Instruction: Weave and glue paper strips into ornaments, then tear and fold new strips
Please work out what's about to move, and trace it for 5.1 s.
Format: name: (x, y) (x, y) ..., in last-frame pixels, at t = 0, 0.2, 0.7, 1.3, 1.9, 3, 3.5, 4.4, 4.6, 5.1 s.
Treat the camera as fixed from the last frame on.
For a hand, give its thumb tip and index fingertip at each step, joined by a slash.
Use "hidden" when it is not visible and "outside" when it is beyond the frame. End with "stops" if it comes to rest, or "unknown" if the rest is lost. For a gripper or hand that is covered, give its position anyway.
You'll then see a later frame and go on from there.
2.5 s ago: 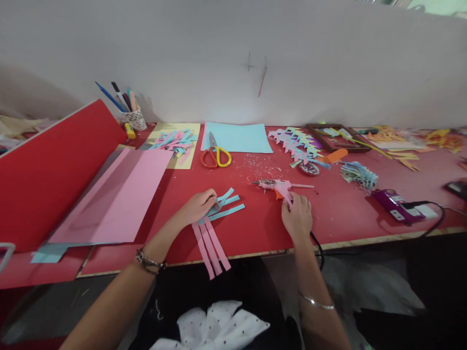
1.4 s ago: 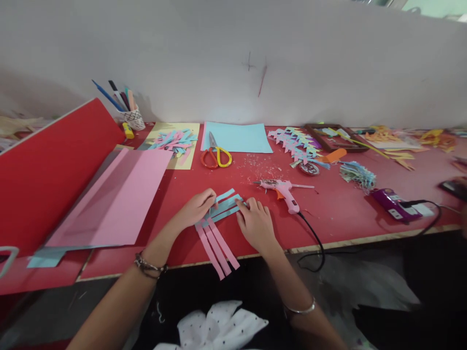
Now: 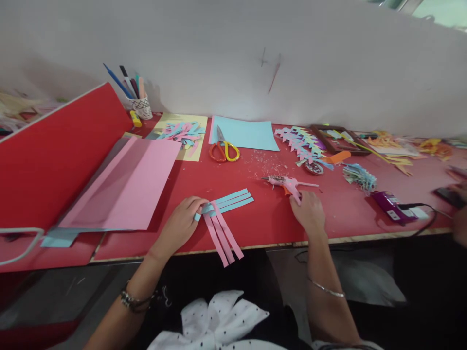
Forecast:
pink hot glue gun: (290, 186) (291, 180) (255, 192) (248, 194) (248, 194) (274, 189) (283, 188) (297, 183) (294, 187) (294, 188)
left hand: (201, 207)/(208, 207) (200, 208)/(207, 208) (198, 208)/(207, 207) (198, 208)/(207, 205) (198, 207)/(206, 206) (197, 207)/(206, 206) (198, 207)/(206, 206) (199, 207)/(206, 207) (202, 207)/(206, 206) (209, 215)/(207, 208)
right hand: (293, 198)/(294, 197) (294, 193)/(294, 187) (247, 210)/(258, 194) (246, 208)/(252, 195) (252, 206)/(252, 194) (276, 201)/(276, 191) (284, 200)/(284, 190) (289, 193)/(297, 185) (288, 190)/(298, 182) (213, 196)/(214, 195)

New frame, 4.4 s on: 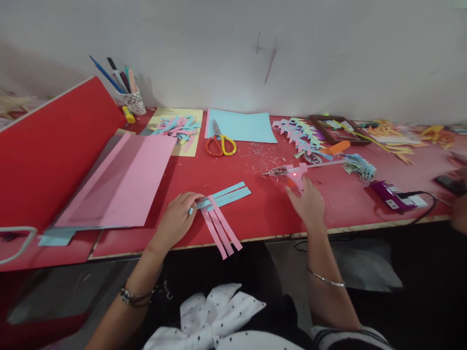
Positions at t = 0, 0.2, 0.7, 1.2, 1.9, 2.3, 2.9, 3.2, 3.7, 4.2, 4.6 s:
left hand: (196, 202)/(204, 202) (198, 202)/(203, 201) (206, 210)/(204, 203) (205, 210)/(205, 203) (200, 204)/(205, 204) (200, 205)/(205, 204) (200, 206)/(205, 203) stops
right hand: (287, 185)/(296, 178) (286, 182)/(296, 174) (209, 191)/(210, 189) (247, 185)/(242, 188) (237, 192)/(231, 189) (219, 207)/(214, 200) (220, 209)/(218, 200) (231, 203)/(226, 195) (238, 197)/(232, 191) (238, 197)/(232, 198) (238, 196)/(233, 199)

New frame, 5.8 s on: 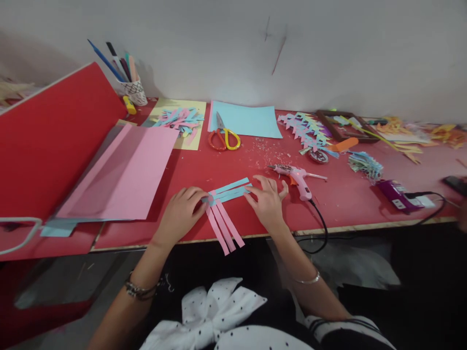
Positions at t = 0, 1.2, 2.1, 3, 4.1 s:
woven pink and blue paper strips: (215, 203) (219, 203) (218, 207) (183, 150) (196, 140)
scissors with red and yellow handles: (223, 133) (223, 133) (223, 133) (221, 131) (250, 142)
left hand: (207, 202)/(207, 198) (212, 204)/(208, 192) (212, 206)/(208, 202) (175, 146)/(175, 146) (197, 136)/(195, 134)
right hand: (246, 190)/(244, 190) (234, 201)/(234, 186) (301, 185)/(297, 171) (219, 139)/(225, 137) (246, 163)/(251, 172)

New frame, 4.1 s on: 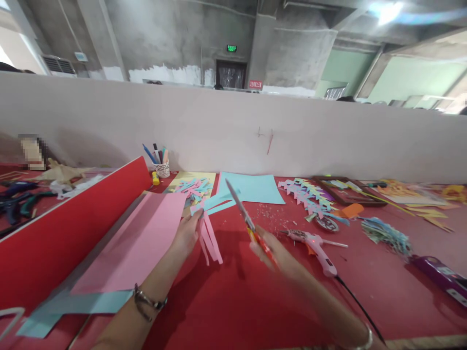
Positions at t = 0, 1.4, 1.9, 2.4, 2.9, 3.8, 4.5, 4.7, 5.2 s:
scissors with red and yellow handles: (250, 223) (249, 239) (249, 240) (249, 240) (249, 241) (250, 241) (258, 226) (255, 230) (248, 239)
left hand: (205, 209)/(203, 208) (207, 211)/(201, 213) (206, 210)/(203, 212) (212, 215)/(207, 217) (211, 215)/(206, 219) (211, 215)/(205, 219) (200, 209)/(195, 214) (202, 209)/(197, 213) (209, 212)/(201, 218)
right hand: (248, 240)/(255, 249) (246, 254)/(255, 241) (246, 254)/(254, 240) (244, 255)/(256, 250) (243, 255)/(259, 252) (245, 256)/(265, 254) (257, 239)/(268, 246) (252, 247)/(262, 250) (243, 255)/(254, 248)

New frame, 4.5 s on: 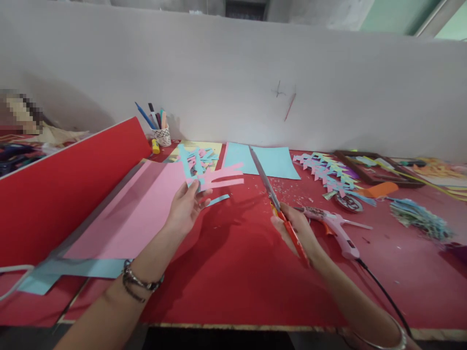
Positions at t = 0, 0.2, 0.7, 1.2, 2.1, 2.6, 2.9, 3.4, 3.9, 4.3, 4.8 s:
woven pink and blue paper strips: (201, 181) (201, 178) (205, 181) (206, 182) (208, 184) (207, 183) (199, 181) (190, 179) (186, 171) (168, 171) (161, 167)
scissors with red and yellow handles: (274, 200) (270, 205) (259, 215) (260, 214) (260, 215) (260, 217) (268, 209) (269, 211) (262, 213) (266, 209) (266, 210)
left hand: (202, 178)/(196, 184) (204, 179)/(198, 183) (212, 181)/(203, 189) (212, 184)/(208, 188) (217, 188)/(208, 198) (215, 188)/(208, 197) (207, 184)/(206, 187) (200, 185)/(198, 189) (190, 175)/(189, 176) (180, 170)/(179, 174) (171, 168)/(167, 173)
right hand: (269, 215)/(282, 223) (264, 223)/(275, 227) (251, 230)/(264, 224) (252, 228)/(266, 221) (253, 227)/(269, 229) (253, 227)/(276, 232) (261, 219)/(284, 227) (260, 223)/(280, 229) (254, 230)/(270, 226) (258, 222)/(270, 220) (257, 223)/(273, 224)

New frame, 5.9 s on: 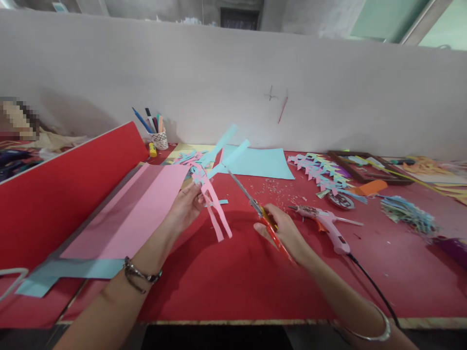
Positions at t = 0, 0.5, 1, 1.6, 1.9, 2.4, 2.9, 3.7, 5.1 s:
woven pink and blue paper strips: (201, 175) (196, 176) (204, 184) (253, 220) (257, 211) (253, 218) (187, 164) (193, 170) (198, 173)
scissors with red and yellow handles: (260, 210) (274, 192) (280, 193) (284, 198) (297, 199) (292, 202) (268, 205) (255, 226) (256, 225)
left hand: (206, 179)/(200, 191) (193, 182)/(196, 187) (200, 185)/(193, 190) (226, 209)/(224, 216) (224, 239)/(230, 226) (246, 221)/(245, 230) (180, 177)/(175, 188) (184, 182)/(183, 188) (185, 184)/(188, 193)
right hand: (250, 222)/(266, 224) (266, 209)/(271, 213) (272, 207)/(270, 214) (256, 221)/(256, 219) (262, 215)/(266, 213) (258, 219)/(266, 219) (261, 220)/(273, 225) (245, 243)/(270, 238) (248, 239)/(272, 237)

